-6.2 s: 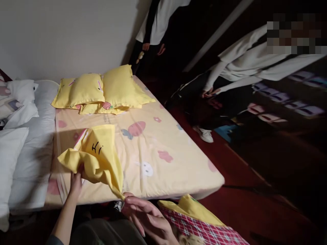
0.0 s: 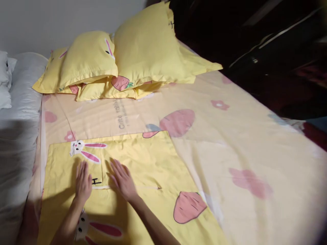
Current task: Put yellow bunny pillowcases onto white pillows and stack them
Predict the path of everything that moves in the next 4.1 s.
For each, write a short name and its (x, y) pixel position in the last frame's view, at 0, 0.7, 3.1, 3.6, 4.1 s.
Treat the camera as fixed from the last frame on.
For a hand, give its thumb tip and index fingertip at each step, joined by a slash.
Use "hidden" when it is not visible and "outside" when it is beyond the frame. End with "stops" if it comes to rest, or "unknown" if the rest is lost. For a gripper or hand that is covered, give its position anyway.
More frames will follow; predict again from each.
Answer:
yellow bunny pillowcase: (123, 197) (122, 180) (120, 197) (121, 198) (120, 206)
left hand: (89, 176)/(87, 164) (83, 152)/(81, 143) (96, 223)/(95, 209) unknown
right hand: (115, 175)/(112, 163) (110, 152)/(109, 142) (117, 227)/(114, 211) (159, 223)/(153, 206) (120, 182)/(114, 180)

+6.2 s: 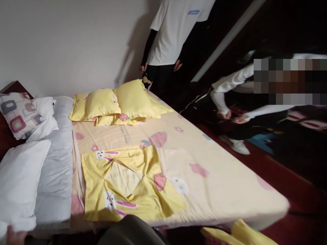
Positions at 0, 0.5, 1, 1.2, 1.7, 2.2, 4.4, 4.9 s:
yellow bunny pillowcase: (128, 185) (128, 185) (128, 185) (128, 185) (128, 185) (128, 185) (128, 185) (106, 185)
white pillow: hidden (22, 173) (174, 224) (174, 208) (197, 200) (183, 199) (177, 189) (175, 186)

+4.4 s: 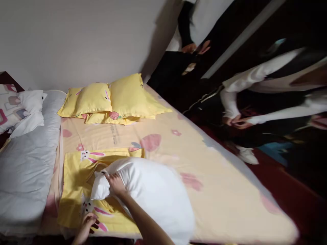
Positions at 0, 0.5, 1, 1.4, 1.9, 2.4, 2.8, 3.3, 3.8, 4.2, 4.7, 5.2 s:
yellow bunny pillowcase: (84, 184) (83, 184) (82, 181) (83, 177) (84, 175) (84, 171) (84, 174) (84, 176) (88, 174) (87, 178) (90, 175) (89, 175)
white pillow: (151, 197) (154, 191) (159, 198) (154, 195) (150, 193) (153, 195) (147, 193) (143, 188) (150, 199) (144, 191) (143, 195) (143, 191)
left hand: (96, 214)/(96, 217) (100, 197)/(103, 189) (93, 205)/(97, 200) (90, 192)/(93, 192) (88, 197)/(93, 195) (89, 185)/(91, 181) (93, 176)/(95, 179) (92, 178)/(94, 181) (97, 174)/(98, 176) (97, 177)/(99, 181) (100, 173)/(102, 175) (102, 175)/(103, 174)
right hand: (112, 185)/(105, 174) (106, 178)/(103, 174) (101, 187)/(96, 180) (97, 194)/(92, 188) (92, 191)/(90, 181) (96, 196)/(90, 184) (93, 196)/(89, 194) (100, 187)/(96, 175) (96, 186)/(95, 185) (108, 169)/(108, 163) (102, 176)/(100, 175) (114, 211)/(108, 190)

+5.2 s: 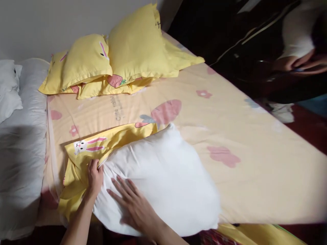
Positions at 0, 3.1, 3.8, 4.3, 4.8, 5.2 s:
yellow bunny pillowcase: (81, 170) (90, 175) (86, 171) (85, 171) (87, 175) (85, 173)
white pillow: (158, 182) (159, 188) (156, 200) (154, 191) (151, 195) (151, 187)
left hand: (100, 165)/(102, 163) (110, 212)/(112, 221) (109, 154)/(111, 148) (108, 159)/(110, 159) (116, 161)/(117, 165) (111, 165)/(112, 161)
right hand: (119, 210)/(108, 184) (108, 168)/(106, 162) (119, 174)/(119, 170) (118, 165)/(115, 157) (105, 175)/(101, 162) (141, 225)/(121, 211)

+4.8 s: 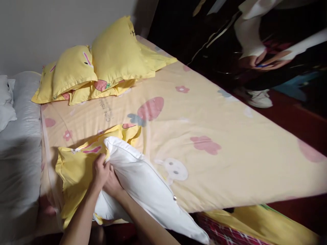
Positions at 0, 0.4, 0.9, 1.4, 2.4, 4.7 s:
yellow bunny pillowcase: (79, 177) (78, 176) (69, 176) (73, 177) (83, 178) (83, 159)
white pillow: (141, 191) (140, 183) (128, 155) (124, 156) hidden hidden
left hand: (105, 161)/(106, 165) (101, 165)/(103, 162) (92, 205)/(101, 197) (100, 202)/(103, 199) (127, 225)/(127, 224) (63, 169)/(68, 168)
right hand: (98, 176)/(94, 165) (133, 221)/(113, 209) (101, 165)/(87, 162) (90, 168)/(89, 171) unknown

